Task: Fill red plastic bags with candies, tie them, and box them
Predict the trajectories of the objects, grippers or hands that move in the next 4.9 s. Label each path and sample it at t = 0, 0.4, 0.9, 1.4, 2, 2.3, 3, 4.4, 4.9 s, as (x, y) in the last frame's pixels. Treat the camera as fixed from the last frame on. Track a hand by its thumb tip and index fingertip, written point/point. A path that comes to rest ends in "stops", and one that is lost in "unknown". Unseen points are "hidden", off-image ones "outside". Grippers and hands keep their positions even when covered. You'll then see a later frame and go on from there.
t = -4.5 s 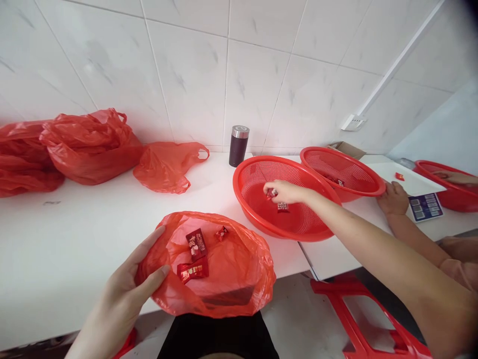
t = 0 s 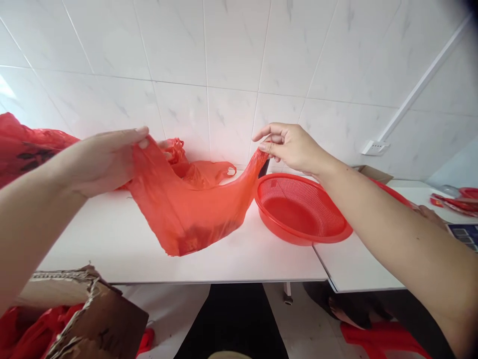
red plastic bag: (196, 214) (204, 225) (200, 215) (209, 219) (203, 220) (205, 216) (210, 224) (217, 228) (217, 234)
right hand: (257, 148)/(254, 144) (203, 149)/(197, 141) (222, 175)/(224, 173) (226, 174)/(216, 171) (228, 178)/(226, 192) (247, 192)/(261, 204) (222, 208)/(221, 204) (235, 223)/(230, 222) (233, 229)/(223, 227)

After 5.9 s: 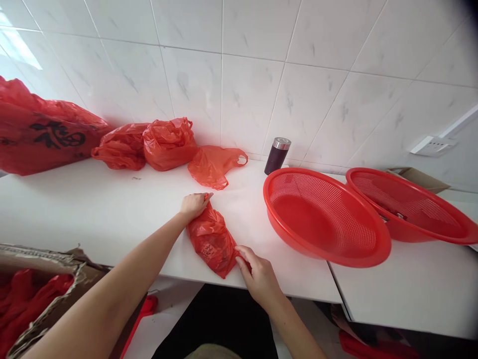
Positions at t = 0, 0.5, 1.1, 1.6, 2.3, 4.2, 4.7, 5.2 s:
red plastic bag: (212, 240) (218, 231) (179, 312) (136, 327) (45, 216) (112, 194) stops
red plastic bag: (214, 166) (214, 166) (214, 166) (214, 166) (214, 166) (214, 166) (214, 166) (209, 177)
red plastic colander basket: (411, 205) (411, 205) (411, 205) hidden hidden (401, 170) (268, 225) (317, 220)
left hand: (212, 195)/(207, 203) (208, 152)/(220, 180) (222, 210)/(224, 233) (142, 213)/(113, 260) (23, 136)/(48, 145) (300, 204)/(296, 192) unknown
right hand: (240, 259)/(234, 248) (249, 237)/(244, 237) (244, 214)/(245, 202) (148, 288)/(152, 294) (200, 261)/(196, 256) (470, 208)/outside (344, 247)/(342, 244) (364, 264)/(370, 253)

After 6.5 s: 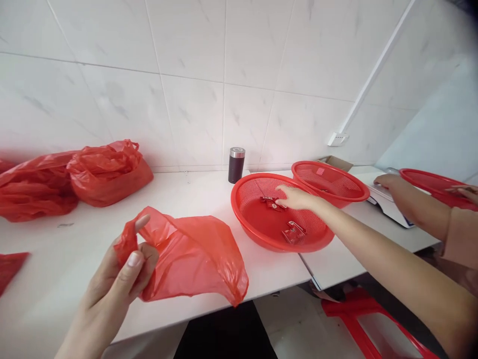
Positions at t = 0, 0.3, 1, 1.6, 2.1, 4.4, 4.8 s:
red plastic bag: (193, 257) (201, 265) (225, 284) (205, 300) hidden (188, 225) (187, 271)
handful of red and white candies: (270, 202) (269, 200) (255, 188) (209, 289) (209, 289) hidden hidden
right hand: (276, 203)/(274, 191) (269, 206)/(267, 194) (255, 192)/(254, 186) (265, 214)/(260, 198) (287, 230)/(287, 226) (242, 154)/(240, 151) (169, 184)/(168, 179)

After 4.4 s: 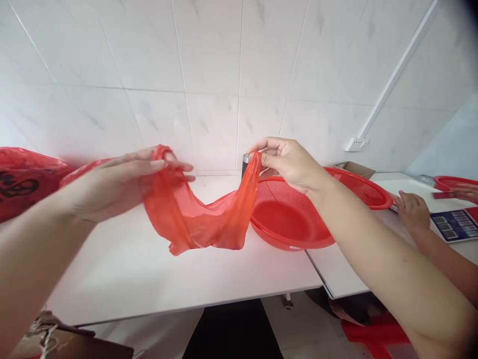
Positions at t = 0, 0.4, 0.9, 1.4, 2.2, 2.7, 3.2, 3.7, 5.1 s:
red plastic bag: (205, 217) (200, 257) (187, 268) (209, 255) (206, 253) (213, 260) (219, 258) (215, 261) (211, 252)
left hand: (169, 166)/(185, 159) (227, 217)/(232, 208) (206, 202)/(210, 222) (192, 227)/(210, 225) (194, 211)/(198, 220) (214, 219)/(212, 226) (225, 222)/(221, 227) (224, 221)/(219, 226) (206, 215)/(207, 220)
right hand: (250, 158)/(249, 156) (193, 181)/(193, 177) (210, 232)/(216, 225) (213, 219)/(204, 217) (236, 237)/(235, 247) (232, 252)/(227, 251) (242, 253)/(233, 251) (237, 261)/(224, 262) (246, 256)/(233, 267)

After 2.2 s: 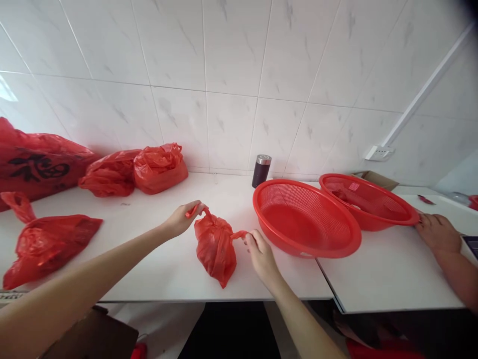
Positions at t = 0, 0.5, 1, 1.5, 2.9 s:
red plastic bag: (216, 249) (221, 257) (227, 256) (222, 258) (221, 249)
left hand: (207, 207)/(210, 216) (224, 217)/(222, 224) (234, 221)/(230, 226) (234, 220)/(229, 224) (217, 213)/(217, 217)
right hand: (247, 237)/(245, 247) (241, 252)/(236, 250) (250, 254)/(242, 251) (245, 261)/(232, 261) (257, 257)/(243, 266)

